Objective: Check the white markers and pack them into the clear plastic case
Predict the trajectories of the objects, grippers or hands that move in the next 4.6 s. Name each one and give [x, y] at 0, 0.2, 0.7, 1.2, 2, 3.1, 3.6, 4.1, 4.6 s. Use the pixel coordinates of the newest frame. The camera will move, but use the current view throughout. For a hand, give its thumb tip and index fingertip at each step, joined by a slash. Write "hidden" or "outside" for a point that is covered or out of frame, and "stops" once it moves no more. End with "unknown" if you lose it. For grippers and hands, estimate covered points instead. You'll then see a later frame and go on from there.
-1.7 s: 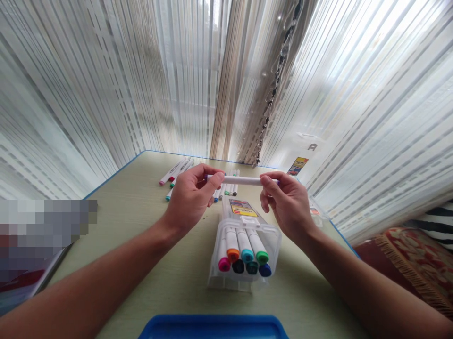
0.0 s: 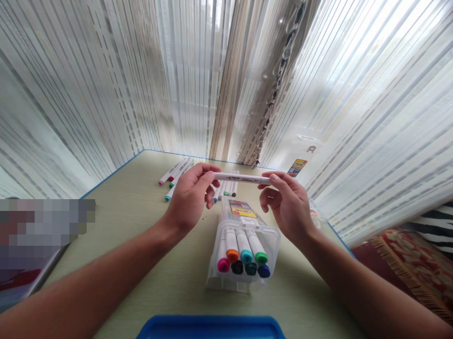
white marker with purple cap: [241, 178] [240, 177] [241, 178] [226, 178] [232, 174] [247, 188] [240, 177] [243, 178] [241, 170]
left hand: [216, 174]/[220, 173] [215, 174]/[220, 173] [215, 175]/[220, 173] [217, 169]/[217, 166] [226, 168]/[222, 167] [248, 196]/[225, 199] [218, 165]/[213, 179] [218, 167]/[214, 178] [218, 166]/[213, 162]
right hand: [270, 175]/[265, 178] [270, 175]/[265, 178] [270, 178]/[265, 178] [246, 195]/[245, 189] [253, 191]/[248, 185] [271, 188]/[262, 196] [267, 183]/[270, 181] [265, 192]/[264, 177] [265, 180]/[262, 173]

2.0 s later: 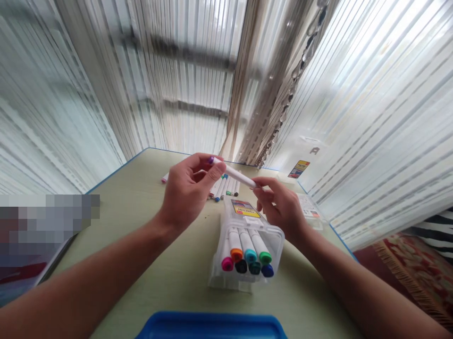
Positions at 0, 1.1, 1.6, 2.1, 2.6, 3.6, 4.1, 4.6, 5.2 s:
white marker with purple cap: [236, 174] [252, 189] [244, 178] [247, 179] [245, 171] [245, 174] [247, 178] [250, 172] [246, 181]
left hand: [231, 168]/[226, 168] [253, 197]/[230, 199] [223, 165]/[218, 179] [222, 167]/[217, 178] [223, 166]/[217, 163] [221, 172]/[219, 169] [227, 179]/[221, 173] [229, 175]/[222, 168] [233, 181]/[230, 175]
right hand: [256, 192]/[251, 186] [275, 189]/[265, 197] [271, 185]/[274, 182] [270, 193]/[269, 178] [269, 181]/[266, 175] [270, 182]/[269, 174] [271, 188]/[269, 177] [275, 178]/[271, 176] [265, 184]/[262, 182]

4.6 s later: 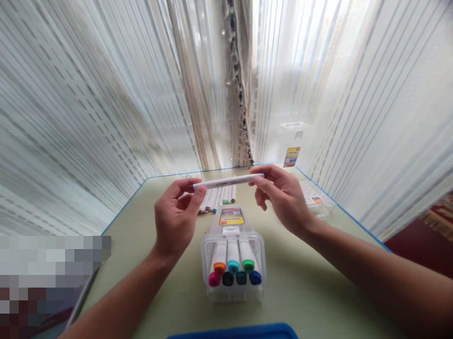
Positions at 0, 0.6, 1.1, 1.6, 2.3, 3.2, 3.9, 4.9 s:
white marker with purple cap: [228, 181] [230, 189] [230, 184] [229, 184] [232, 193] [334, 285] [251, 299] [226, 256]
left hand: [207, 190]/[202, 184] [209, 196]/[209, 189] [206, 189]/[205, 189] [198, 186]/[202, 189] [190, 184]/[195, 199] [193, 190]/[206, 203] [201, 195]/[209, 206] [202, 196]/[209, 207]
right hand: [252, 179]/[251, 177] [249, 186]/[247, 184] [253, 178]/[252, 178] [253, 176]/[250, 177] [258, 201]/[254, 192] unknown

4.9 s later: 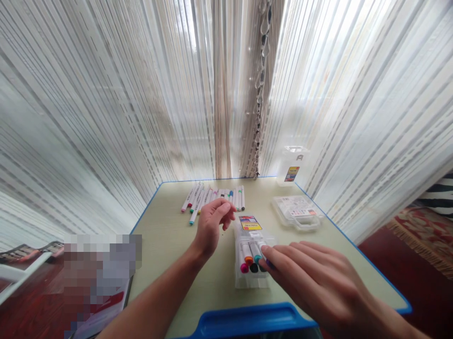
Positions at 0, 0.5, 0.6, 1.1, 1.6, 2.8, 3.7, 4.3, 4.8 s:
left hand: [231, 204]/[236, 213] [232, 205]/[236, 214] [233, 205]/[236, 214] [232, 205]/[236, 214] [229, 204]/[232, 212] [211, 262]/[210, 257] [242, 283]/[243, 271] [240, 288]/[242, 273] [234, 285]/[233, 266]
right hand: [278, 266]/[266, 259] [271, 267]/[262, 258] [272, 266]/[262, 256] [292, 269]/[281, 261] [285, 249]/[285, 250] [280, 274]/[272, 264] [274, 286]/[265, 279] [273, 294]/[266, 290] [271, 334]/[262, 275]

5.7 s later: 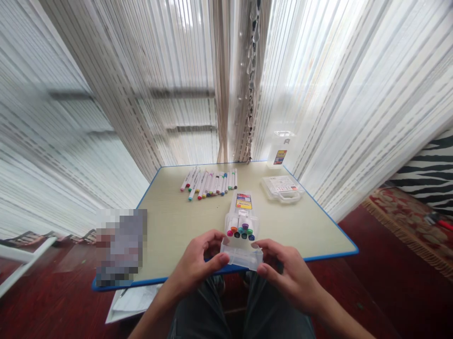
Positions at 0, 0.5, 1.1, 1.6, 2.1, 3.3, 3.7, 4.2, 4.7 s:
clear plastic marker case with yellow label: [242, 228] [237, 222] [231, 224] [225, 200] [234, 183] [237, 209] [238, 209] [241, 209] [239, 214]
left hand: [232, 257]/[232, 247] [220, 236]/[222, 231] [209, 228]/[208, 225] [214, 197]/[203, 189] [241, 177]/[227, 159] [234, 189]/[232, 178] [234, 191]/[234, 177] [236, 199]/[233, 176] [235, 199]/[232, 181]
right hand: [256, 265]/[250, 252] [270, 228]/[271, 209] [241, 228]/[220, 200] [227, 217]/[233, 193] [230, 202]/[238, 186] [241, 196]/[238, 177] [241, 200]/[239, 176] [240, 202]/[236, 177] [242, 200]/[236, 180]

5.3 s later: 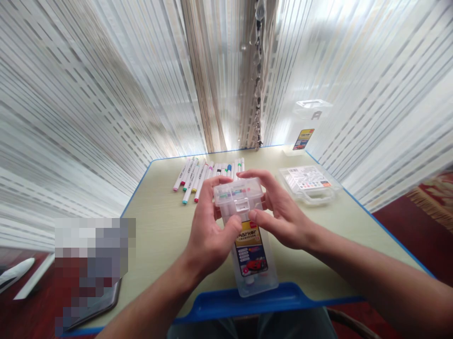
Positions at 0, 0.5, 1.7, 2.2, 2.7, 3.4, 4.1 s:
clear plastic marker case with yellow label: [248, 235] [248, 238] [243, 234] [241, 242] [243, 246] [247, 222] [251, 224]
left hand: [242, 215]/[232, 185] [245, 229]/[238, 189] [231, 213]/[229, 184] [232, 213]/[230, 185] [233, 223]/[234, 189] [241, 246]/[244, 223] [256, 257]/[246, 219]
right hand: [246, 217]/[240, 180] [252, 231]/[247, 177] [250, 218]/[256, 180] [248, 218]/[251, 211] [259, 214]/[258, 211] [252, 257]/[249, 183] [256, 255]/[256, 189]

